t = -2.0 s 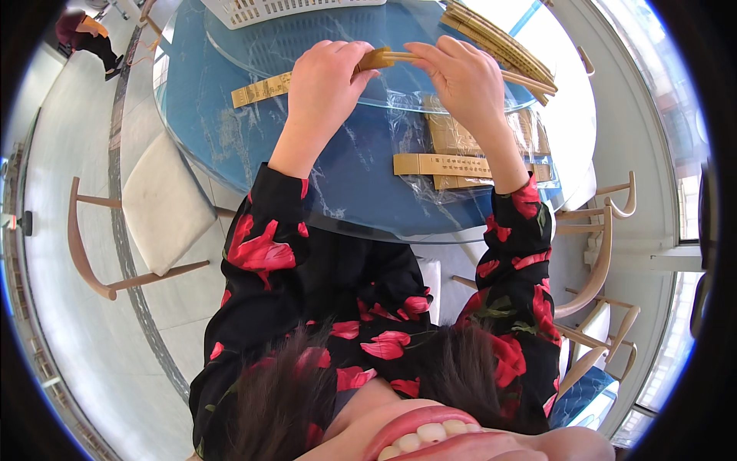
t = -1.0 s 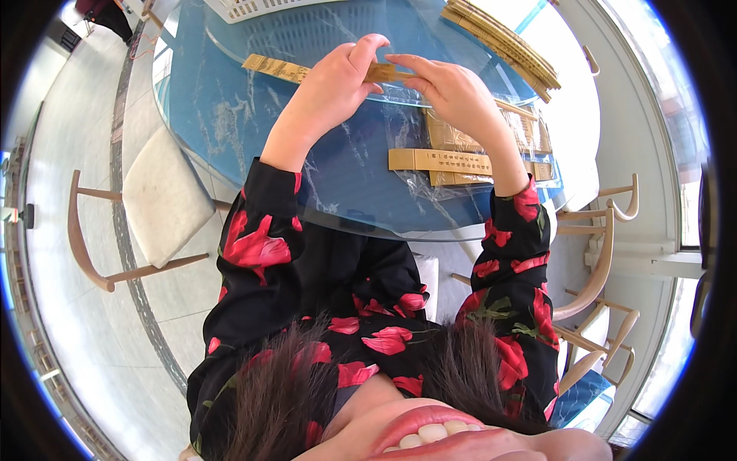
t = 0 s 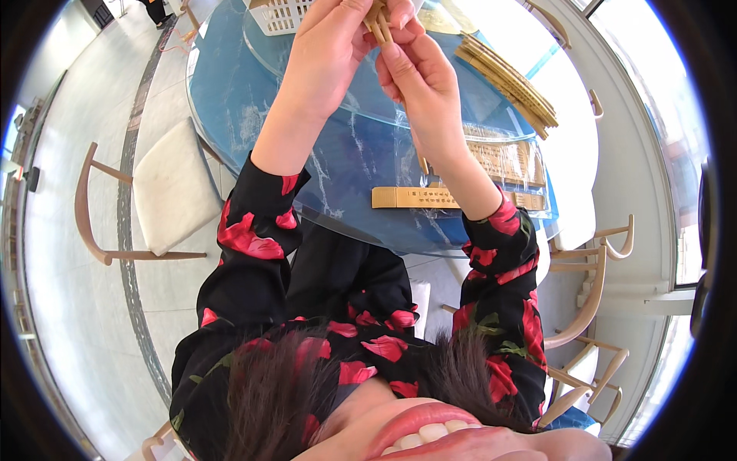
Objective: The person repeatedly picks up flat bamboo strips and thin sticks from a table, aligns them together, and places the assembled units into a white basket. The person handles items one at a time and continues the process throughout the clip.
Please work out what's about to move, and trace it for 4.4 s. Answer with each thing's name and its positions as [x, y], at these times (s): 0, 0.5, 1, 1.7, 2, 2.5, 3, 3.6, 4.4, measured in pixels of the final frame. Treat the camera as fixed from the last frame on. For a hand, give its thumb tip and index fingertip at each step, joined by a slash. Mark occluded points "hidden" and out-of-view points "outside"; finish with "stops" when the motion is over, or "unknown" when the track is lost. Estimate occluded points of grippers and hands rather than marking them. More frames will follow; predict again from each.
pair of wooden chopsticks: [405, 104] [384, 102] [395, 101] [397, 139] [388, 164] [387, 170] [390, 141] [394, 154] [369, 156]
tan printed paper chopstick sleeve: [375, 12] [383, 7] [412, 20] [425, 65] [417, 83] [396, 78] [431, 81] [410, 80] [329, 92]
left hand: outside [362, 18]/[374, 14] [386, 31]/[380, 25] [393, 114]/[386, 110] [379, 151]/[374, 148] [374, 165]/[374, 158] [389, 166]/[383, 128] [392, 174]/[392, 127] [302, 55]/[332, 51]
right hand: [386, 46]/[372, 39] [383, 54]/[379, 27] [406, 48]/[404, 35] [417, 116]/[418, 110] [404, 156]/[406, 152] [376, 139]/[386, 144] [420, 89]/[393, 97] [406, 109]/[385, 123] [379, 174]/[361, 183]

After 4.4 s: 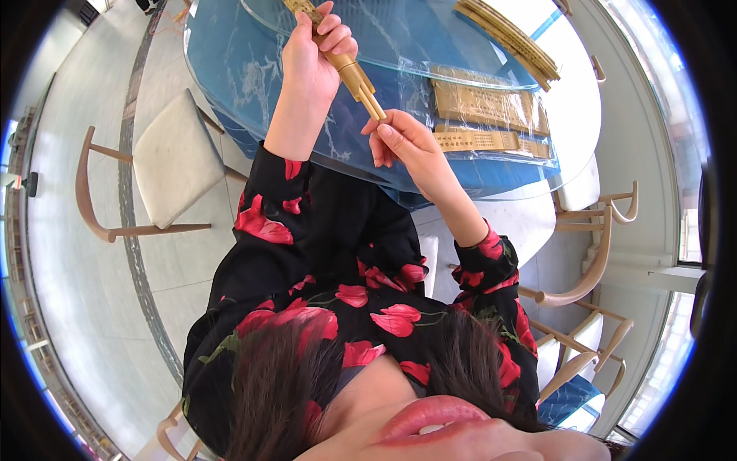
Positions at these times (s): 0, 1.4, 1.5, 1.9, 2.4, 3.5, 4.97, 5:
tan printed paper chopstick sleeve: [328, 40] [520, 40] [509, 41] [509, 31] stops
tan printed paper chopstick sleeve: [461, 141] [461, 141] [461, 141] [448, 140] [436, 125] [433, 104] [372, 46] [375, 50]
left hand: [299, 12]/[329, 6] [363, 81]/[370, 77] [360, 82]/[367, 78] [398, 133]/[397, 113] [387, 131]/[394, 115] [373, 97]/[375, 89] [332, 42]/[332, 35] [336, 42]/[336, 35]
right hand: [382, 120]/[364, 130] [532, 48]/[536, 30] [529, 42]/[532, 27] [464, 133]/[462, 114] [457, 132]/[457, 119] [455, 112]/[462, 102] [352, 49]/[348, 30] [352, 51]/[350, 29]

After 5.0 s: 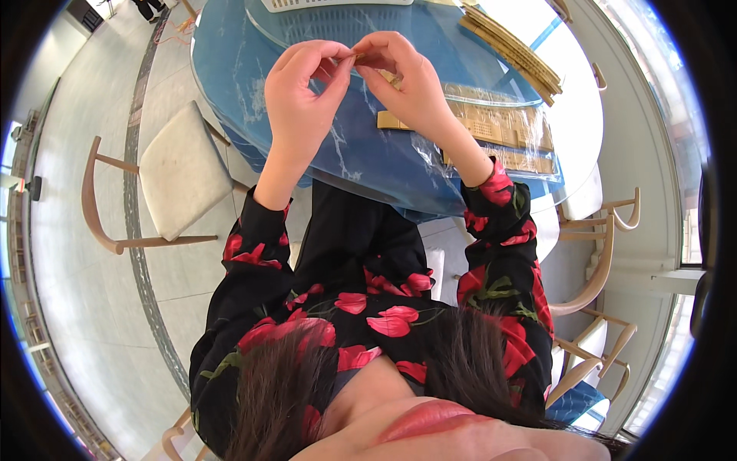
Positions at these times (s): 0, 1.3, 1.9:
tan printed paper chopstick sleeve: [391, 78] [367, 71] [317, 84]
left hand: [346, 62]/[346, 55] [362, 73]/[378, 46] [376, 96]/[391, 76]
right hand: [361, 70]/[359, 48] [405, 75]/[398, 78] [390, 89]/[390, 92]

